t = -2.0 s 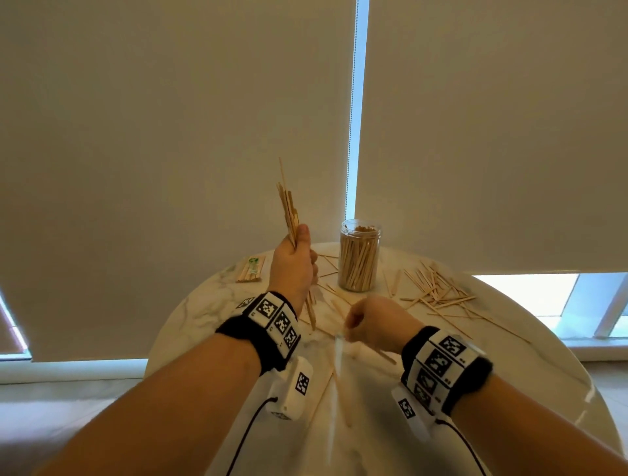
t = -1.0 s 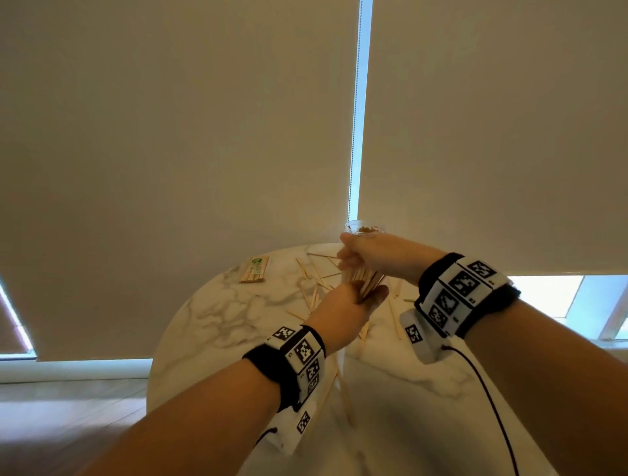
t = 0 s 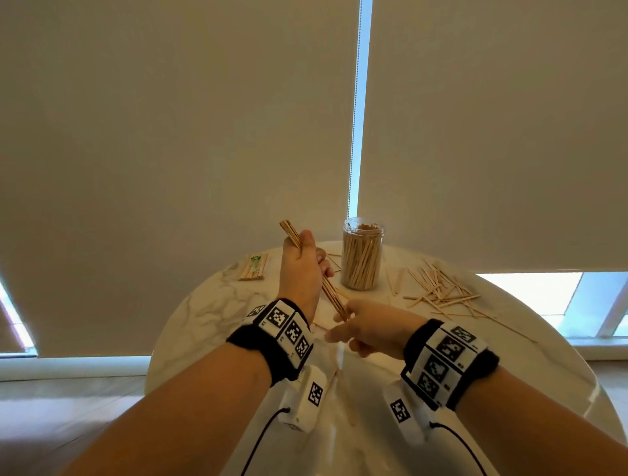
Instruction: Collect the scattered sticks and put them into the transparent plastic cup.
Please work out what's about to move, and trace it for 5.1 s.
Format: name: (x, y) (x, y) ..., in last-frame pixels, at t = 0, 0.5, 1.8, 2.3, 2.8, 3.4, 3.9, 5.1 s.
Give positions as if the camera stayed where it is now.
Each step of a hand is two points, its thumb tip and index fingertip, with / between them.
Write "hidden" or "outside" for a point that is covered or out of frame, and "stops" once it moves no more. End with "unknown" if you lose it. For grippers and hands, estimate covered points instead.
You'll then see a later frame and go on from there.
bundle of wooden sticks: (315, 270) (333, 263) (354, 263) (364, 222) (364, 226) (367, 224) (361, 222) (362, 235)
left hand: (309, 233)/(316, 242) (340, 251)/(351, 258) (332, 239)/(344, 265) (385, 239)/(339, 214) (381, 245)/(352, 220) stops
right hand: (326, 339)/(330, 323) (336, 291)/(344, 310) (352, 255)/(369, 268) (359, 222)/(382, 208) (358, 219)/(368, 216) (346, 209)/(359, 212) (364, 216)/(365, 213) (357, 223)/(358, 226)

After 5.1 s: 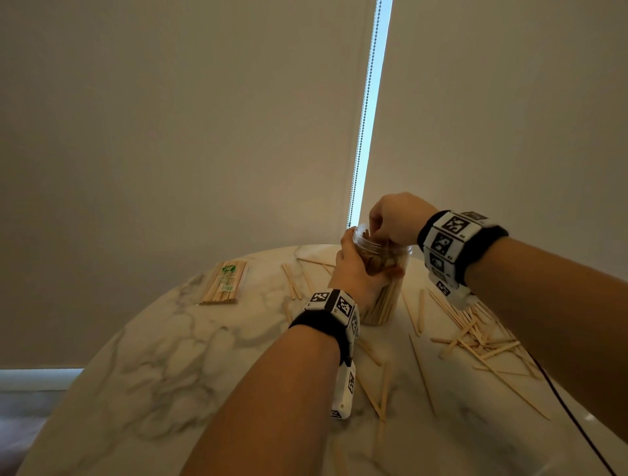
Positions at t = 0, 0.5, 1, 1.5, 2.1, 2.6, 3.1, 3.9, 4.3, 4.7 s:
bundle of wooden sticks: hidden hidden hidden hidden hidden hidden hidden (289, 294) (299, 342) (308, 342)
left hand: (405, 271)/(360, 227) (407, 269)/(360, 228) (406, 271)/(359, 227) (361, 290)/(326, 271) (327, 343)/(305, 324) (310, 354)/(298, 332) (294, 323)/(293, 324) (284, 322)/(300, 324) (328, 378)/(297, 328) (294, 386)/(286, 378)
right hand: (373, 232)/(373, 236) (374, 228)/(380, 228) (361, 226)/(366, 228) (379, 300)/(390, 318) (351, 361)/(360, 349) (367, 370)/(374, 363) (376, 350)/(380, 353) (314, 383)/(326, 398) outside outside

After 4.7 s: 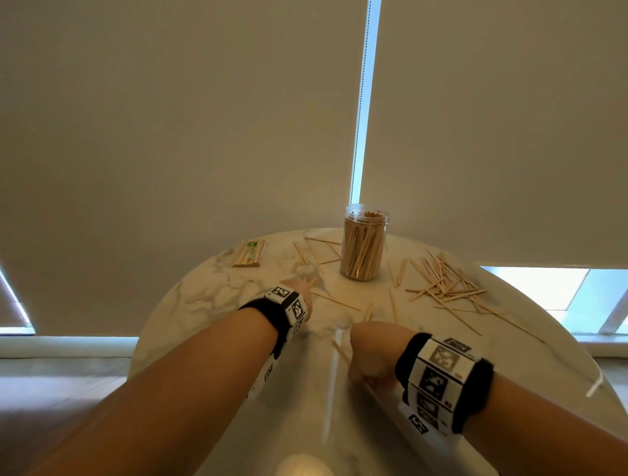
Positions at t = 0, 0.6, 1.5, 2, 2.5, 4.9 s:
bundle of wooden sticks: (310, 284) (309, 260) (309, 274) (324, 283) (334, 295) (318, 248)
left hand: (300, 311)/(295, 309) (304, 275)/(299, 283) (308, 292)/(302, 286) (328, 297)/(326, 308) (343, 279)/(355, 285) (306, 257)/(301, 259)
right hand: (357, 372)/(374, 375) (405, 301)/(408, 318) (374, 322)/(380, 325) (369, 269)/(369, 281) (359, 253)/(354, 259) (394, 260)/(411, 264)

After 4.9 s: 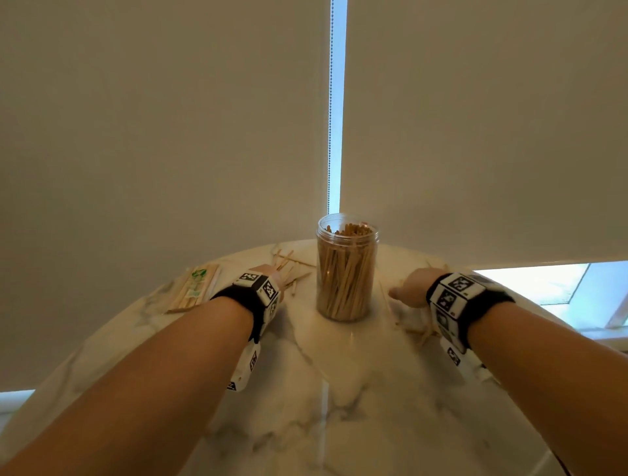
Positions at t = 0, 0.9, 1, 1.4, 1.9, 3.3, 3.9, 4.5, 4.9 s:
bundle of wooden sticks: (287, 273) (276, 317) (271, 339) (269, 372) (272, 340) (312, 449) (277, 347) (310, 399) (305, 384)
left hand: (270, 289)/(265, 290) (255, 350)/(253, 339) (252, 365)/(248, 362) (247, 405)/(238, 402) (280, 348)/(286, 381) (348, 374)/(349, 402) (294, 339)/(322, 339) (310, 327)/(343, 371) (291, 321)/(275, 365)
right hand: (389, 286)/(412, 288) (389, 354)/(395, 349) (386, 367)/(393, 361) (387, 402)/(388, 393) (364, 361)/(358, 351) (335, 300)/(326, 322) (288, 417)/(284, 440) (311, 423)/(325, 430) (281, 412)/(321, 394)

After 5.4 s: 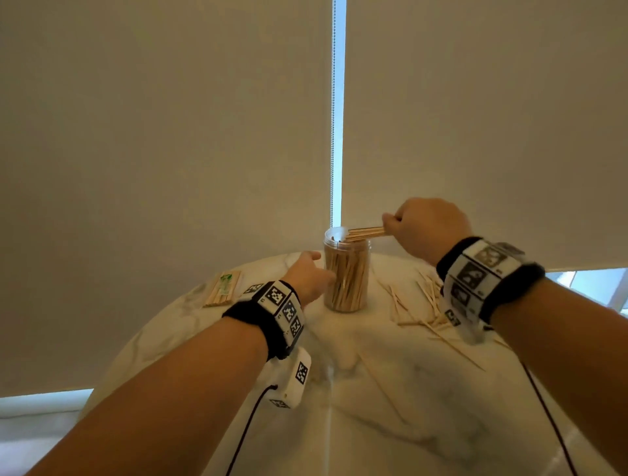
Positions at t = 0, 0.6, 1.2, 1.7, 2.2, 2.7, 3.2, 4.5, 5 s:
bundle of wooden sticks: (371, 233) (351, 244) (349, 245) (350, 248) hidden hidden hidden hidden hidden
left hand: (337, 278)/(317, 255) (373, 258)/(333, 222) (368, 258)/(331, 225) (367, 258)/(329, 225) (355, 273)/(320, 247) (305, 388)/(288, 383) (314, 306)/(309, 328) (284, 328)/(283, 333) (300, 292)/(307, 305)
right hand: (385, 209)/(402, 234) (341, 231)/(347, 232) (334, 234)/(340, 239) (337, 230)/(340, 234) (347, 262)/(355, 272) (377, 373)/(381, 370) (341, 352)/(344, 355) (431, 356)/(442, 368) (360, 331)/(363, 340)

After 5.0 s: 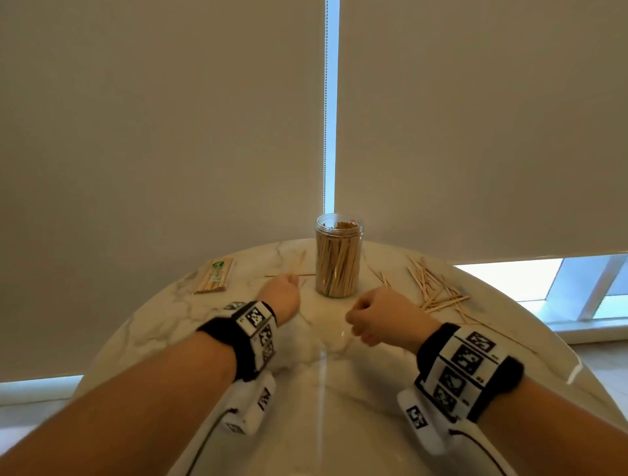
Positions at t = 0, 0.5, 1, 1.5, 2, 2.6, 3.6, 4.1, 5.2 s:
bundle of wooden sticks: (433, 290) (429, 290) (400, 296) (392, 332) (392, 356) (344, 325) (301, 298) (303, 300) (323, 312)
left hand: (291, 278)/(298, 291) (284, 264)/(276, 271) (301, 288)/(285, 280) (278, 304)/(281, 310) (274, 351)/(267, 346) (315, 284)/(317, 307) (314, 266)/(325, 292) (324, 277)/(333, 299) (359, 296)/(345, 322)
right hand: (351, 315)/(353, 324) (432, 275)/(449, 275) (382, 282)/(399, 280) (380, 332)/(395, 320) (382, 346)/(391, 344) (340, 318)/(341, 317) (316, 294)/(321, 289) (313, 264)/(337, 270) (337, 241)/(324, 258)

